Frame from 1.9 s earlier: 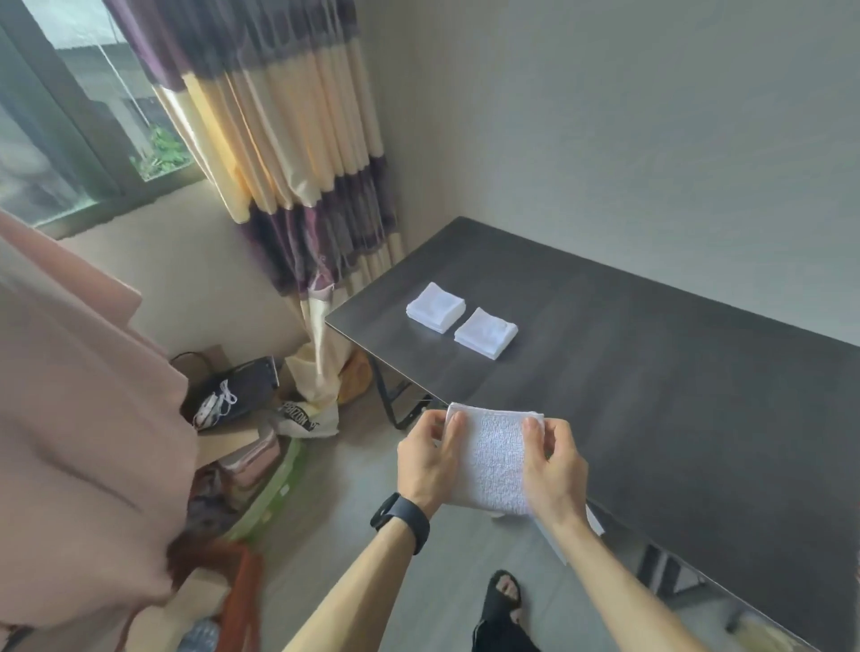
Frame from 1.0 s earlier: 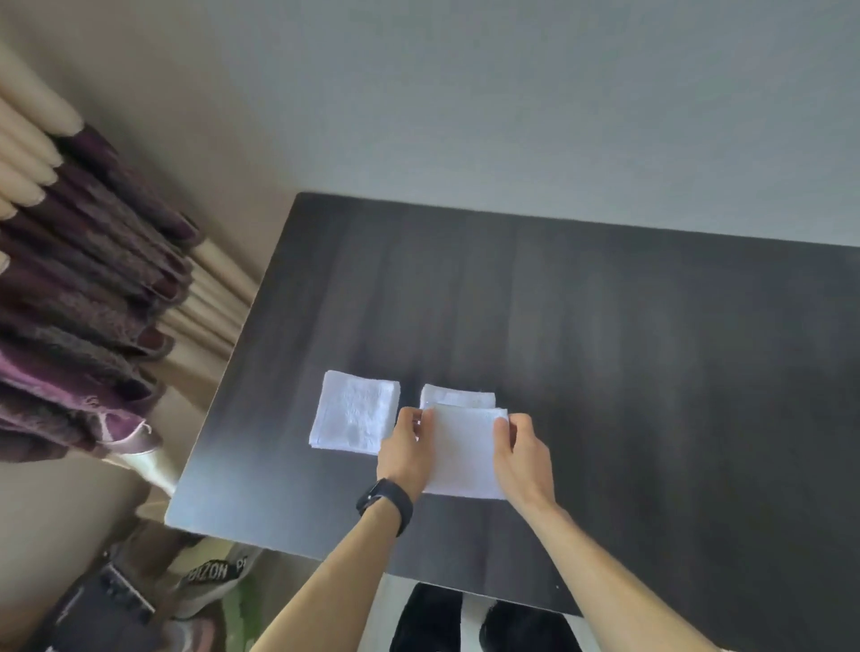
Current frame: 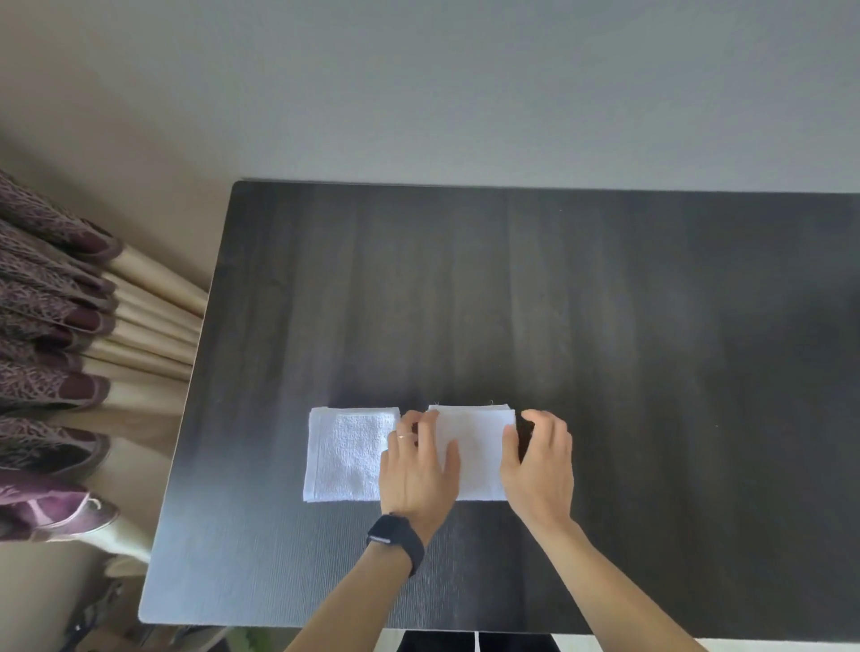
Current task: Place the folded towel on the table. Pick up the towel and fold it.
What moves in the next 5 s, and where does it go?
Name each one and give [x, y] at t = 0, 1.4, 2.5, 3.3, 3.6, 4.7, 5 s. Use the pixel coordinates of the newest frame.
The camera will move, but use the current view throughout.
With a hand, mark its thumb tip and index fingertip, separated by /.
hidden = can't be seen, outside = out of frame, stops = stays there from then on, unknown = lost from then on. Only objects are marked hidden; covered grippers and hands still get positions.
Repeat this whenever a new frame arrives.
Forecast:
left hand: [450, 441]/[434, 415] outside unknown
right hand: [513, 428]/[523, 418] outside unknown

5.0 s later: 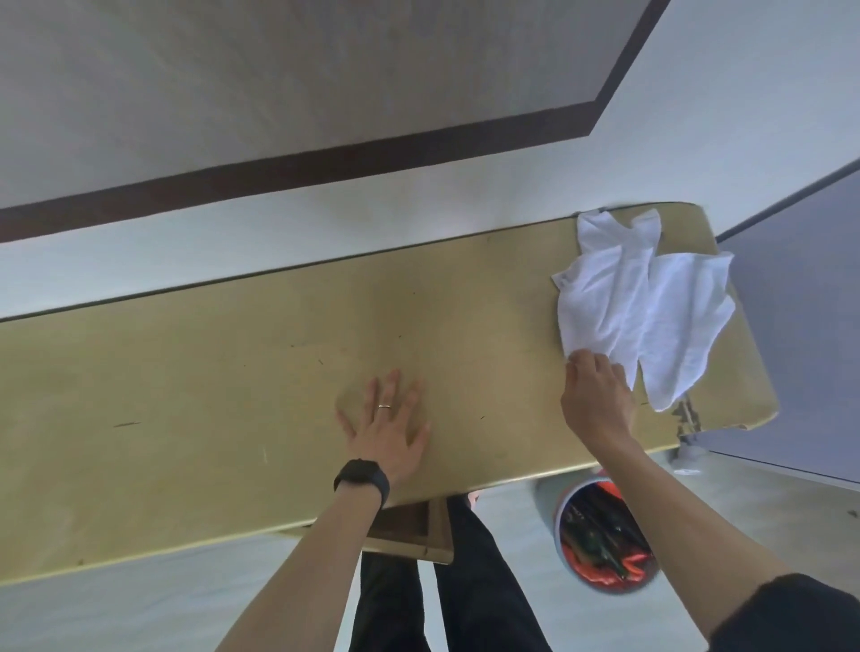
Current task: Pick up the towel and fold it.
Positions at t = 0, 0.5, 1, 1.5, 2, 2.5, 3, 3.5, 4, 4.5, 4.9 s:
white towel: [595, 304] [491, 392] [331, 444] [298, 446] [244, 389] [254, 329] [317, 453] [314, 425] stops
left hand: [427, 421]/[419, 375] [465, 371]/[470, 318] [292, 421]/[318, 368] [184, 449]/[202, 441] [58, 344]/[83, 335] [121, 404]/[149, 398] [234, 552]/[237, 546] [226, 407]/[231, 399] [236, 390]/[245, 387] [231, 386]/[240, 384] [222, 396]/[228, 389]
right hand: [579, 363]/[575, 369] [512, 352]/[493, 354] [293, 437]/[278, 438] [304, 432]/[292, 422] [348, 323]/[348, 311] [374, 358]/[367, 357] [398, 514]/[397, 503] [380, 384]/[375, 381] [383, 374]/[380, 373] [381, 372]/[382, 372] [374, 377]/[385, 360]

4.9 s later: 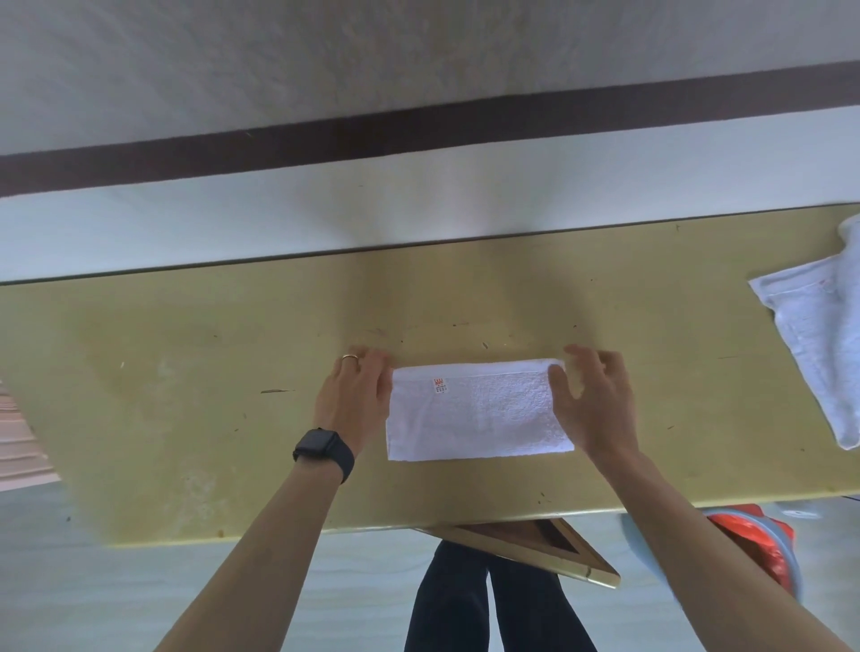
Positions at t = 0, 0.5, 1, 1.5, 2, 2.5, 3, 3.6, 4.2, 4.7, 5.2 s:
white towel: [477, 410] [476, 409] [479, 380] [483, 398] [481, 432] [481, 402] [478, 388] [477, 391] [477, 391] [476, 397] [472, 377]
left hand: [381, 373]/[383, 367] [423, 408]/[423, 367] [438, 445]/[443, 431] [461, 519]/[446, 474] [427, 515]/[442, 511] [447, 389]/[442, 391] [443, 344]/[433, 349] [471, 395]/[465, 368] [455, 403]/[440, 359] [447, 377]/[433, 377] [430, 375]/[425, 361]
right hand: [555, 370]/[563, 353] [513, 426]/[537, 386] [474, 350]/[465, 316] [514, 509]/[511, 475] [534, 525]/[529, 521] [524, 404]/[526, 403] [524, 350]/[522, 352] [502, 382]/[509, 357] [509, 391]/[539, 354] [495, 385]/[513, 377] [519, 369]/[525, 356]

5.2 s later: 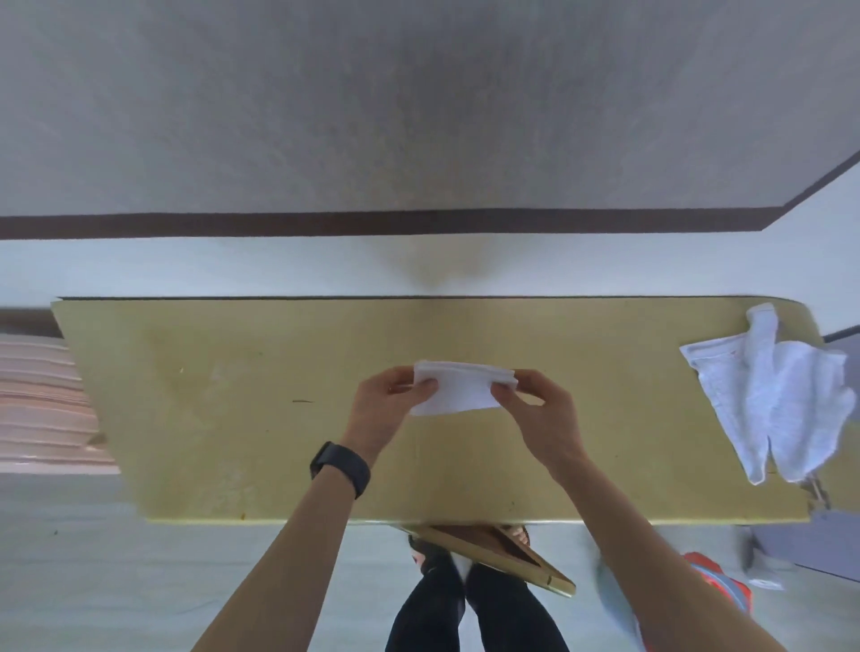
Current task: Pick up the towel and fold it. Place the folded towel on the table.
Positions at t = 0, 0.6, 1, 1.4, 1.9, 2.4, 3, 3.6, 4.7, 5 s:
white towel: [462, 387] outside hidden hidden hidden hidden hidden hidden hidden hidden
left hand: [433, 383]/[429, 374] outside unknown
right hand: [496, 385]/[501, 378] [260, 633]/outside unknown

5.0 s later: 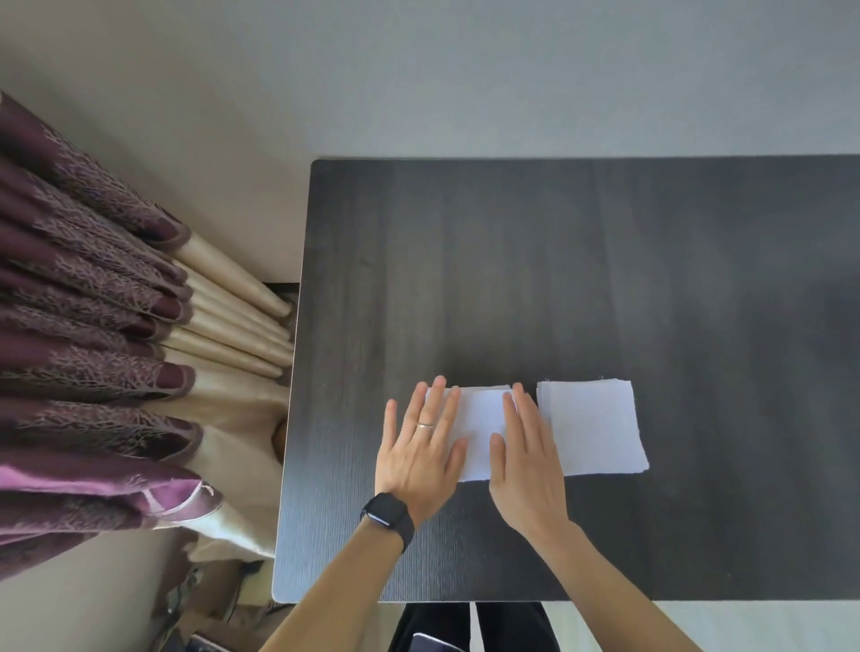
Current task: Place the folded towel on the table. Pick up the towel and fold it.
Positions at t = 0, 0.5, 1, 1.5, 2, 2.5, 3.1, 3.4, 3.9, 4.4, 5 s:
left hand: [459, 438]/[448, 390] [455, 436]/[436, 388] [672, 471]/[702, 409] unknown
right hand: [503, 431]/[512, 395] [486, 425]/[498, 390] [821, 562]/[804, 507] unknown

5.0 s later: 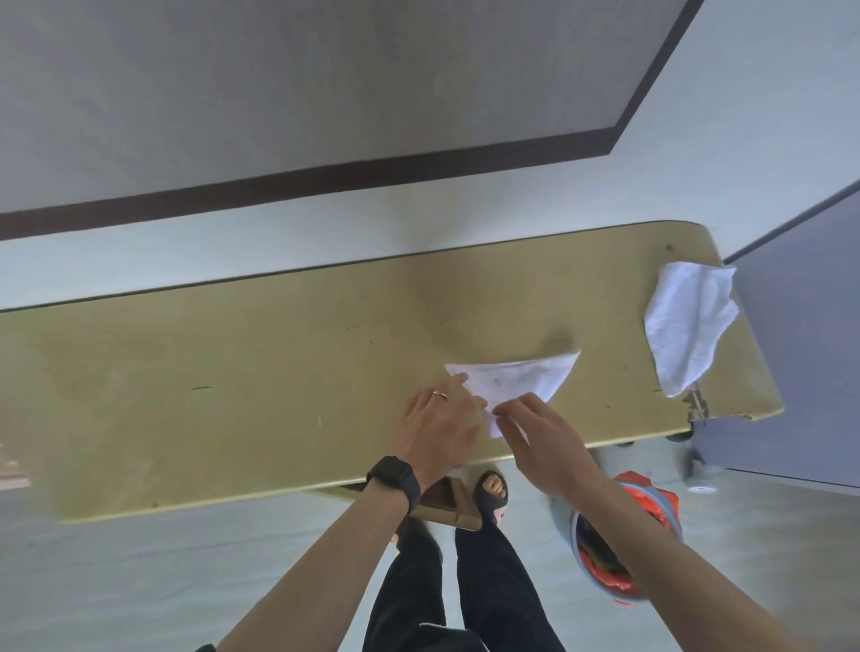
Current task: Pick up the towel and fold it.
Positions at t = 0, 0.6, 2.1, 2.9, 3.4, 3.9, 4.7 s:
white towel: [512, 384] [385, 449] [370, 438] [367, 409] [364, 406] [356, 409] [366, 405]
left hand: [475, 425]/[479, 407] [317, 444]/[322, 438] [299, 547]/[305, 526] [293, 386]/[297, 378] [291, 386]/[297, 381] [325, 385]/[326, 384] [339, 402]/[338, 379]
right hand: [504, 418]/[493, 417] [446, 435]/[454, 434] [451, 491]/[450, 488] [428, 369]/[421, 363] [425, 363]/[420, 362] [377, 375]/[376, 373] [387, 399]/[400, 371]

